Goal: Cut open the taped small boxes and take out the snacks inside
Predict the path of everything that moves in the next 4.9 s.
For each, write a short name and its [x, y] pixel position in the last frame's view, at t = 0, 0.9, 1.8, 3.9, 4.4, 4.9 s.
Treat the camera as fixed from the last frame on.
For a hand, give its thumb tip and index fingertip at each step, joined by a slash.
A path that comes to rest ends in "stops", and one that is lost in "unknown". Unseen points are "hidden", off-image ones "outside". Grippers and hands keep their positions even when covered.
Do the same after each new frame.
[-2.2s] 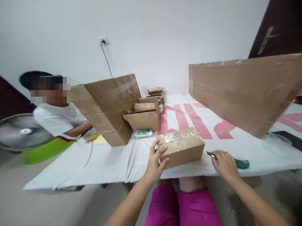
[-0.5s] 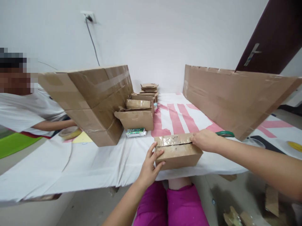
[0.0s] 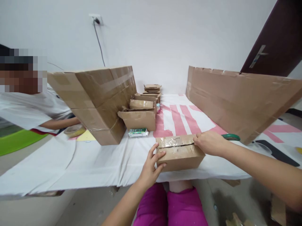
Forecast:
small cardboard box with printed mark: [180, 153] [180, 154] [180, 155] [169, 158] stops
green utility knife: [219, 138] [220, 142] [215, 164] stops
left hand: [163, 162]/[165, 153] [163, 162]/[165, 153] [162, 163]/[156, 145] [149, 162]/[151, 155] unknown
right hand: [200, 142]/[199, 145] [197, 142]/[199, 144] [203, 146]/[196, 146] [194, 171]/[197, 163] [195, 168]/[197, 166] [220, 159]/[223, 157]

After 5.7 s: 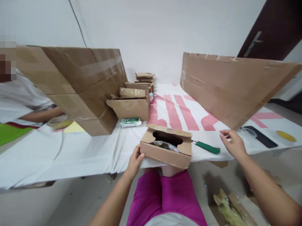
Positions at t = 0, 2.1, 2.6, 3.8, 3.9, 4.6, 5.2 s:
small cardboard box with printed mark: [166, 147] [166, 154] [155, 148] [127, 127] stops
colorful blue snack bag: [166, 146] [235, 116] [208, 127] [174, 153] [173, 137] [174, 135] [160, 146]
left hand: [144, 153]/[145, 144] [145, 160]/[132, 142] [136, 156]/[120, 137] [163, 151]/[163, 153] [167, 143]/[164, 139] [163, 137]/[162, 132] [151, 147]/[147, 142]
right hand: [221, 135]/[220, 133] [234, 125]/[239, 124] [216, 131]/[218, 130] [188, 152]/[185, 150] [185, 143]/[185, 136] [185, 132]/[187, 129] [166, 149]/[170, 142]

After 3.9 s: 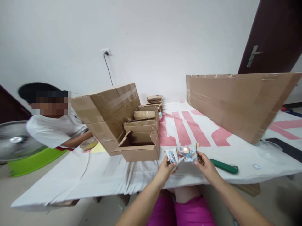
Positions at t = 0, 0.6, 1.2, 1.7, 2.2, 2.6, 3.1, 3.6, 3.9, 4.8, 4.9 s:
colorful blue snack bag: [182, 154] [183, 151] [171, 164] [173, 164] [172, 163] [172, 162] [172, 164] [170, 163] [169, 162] [171, 165] [165, 166]
left hand: [176, 161]/[174, 156] [172, 154]/[171, 150] [161, 165]/[158, 160] [167, 175]/[161, 160] [164, 172]/[161, 162] [164, 171]/[161, 162] [164, 170]/[161, 162] [167, 169]/[163, 161] [167, 168]/[162, 161] [163, 169]/[161, 163] [156, 170]/[154, 165]
right hand: [195, 160]/[195, 153] [194, 148]/[197, 145] [177, 168]/[180, 160] [177, 169]/[178, 161] [176, 172]/[176, 164] [176, 171]/[176, 164] [176, 171]/[176, 165] [176, 172]/[176, 164] [176, 171]/[176, 163] [175, 173]/[175, 166] [175, 174]/[175, 164]

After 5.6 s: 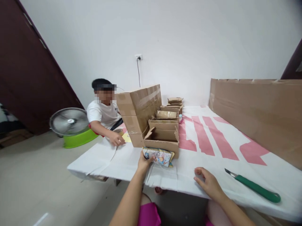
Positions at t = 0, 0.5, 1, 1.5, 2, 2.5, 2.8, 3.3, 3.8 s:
left hand: [154, 156]/[148, 148] [153, 155]/[148, 150] [150, 155]/[143, 150] [168, 164]/[167, 153] [168, 161]/[167, 151] [166, 159]/[165, 150] stops
right hand: [196, 177]/[195, 171] [197, 177]/[195, 172] [197, 177]/[196, 172] [197, 177]/[195, 172] [197, 177]/[195, 172] [197, 177]/[194, 174] [205, 183]/[212, 189] outside [293, 167]/outside

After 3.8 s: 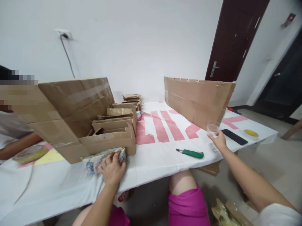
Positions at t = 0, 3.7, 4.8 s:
clear plastic cup: [213, 131] [225, 135] hidden
left hand: [122, 159]/[118, 152] [121, 161]/[118, 153] [109, 164]/[107, 158]
right hand: [207, 134]/[213, 131] [224, 136]/[225, 136] [183, 156]/[183, 151]

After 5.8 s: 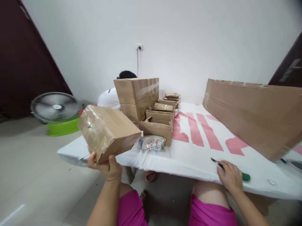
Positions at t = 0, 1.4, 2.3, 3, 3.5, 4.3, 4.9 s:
green utility knife: [231, 170] [235, 171] [235, 163] [192, 139] [204, 142] [207, 145] [211, 145]
small cardboard box with glossy tape: [109, 132] [203, 151] [192, 149] [189, 151] [190, 151] stops
left hand: [113, 154]/[96, 151] [182, 150]/[177, 134] [176, 136]/[178, 132] [176, 135]/[179, 131] [176, 136]/[179, 132] stops
right hand: [222, 168]/[221, 164] [224, 165]/[228, 157] [236, 165]/[234, 161] [192, 142]/[189, 136] [205, 145]/[201, 140] [209, 147]/[205, 141] [213, 148]/[209, 143]

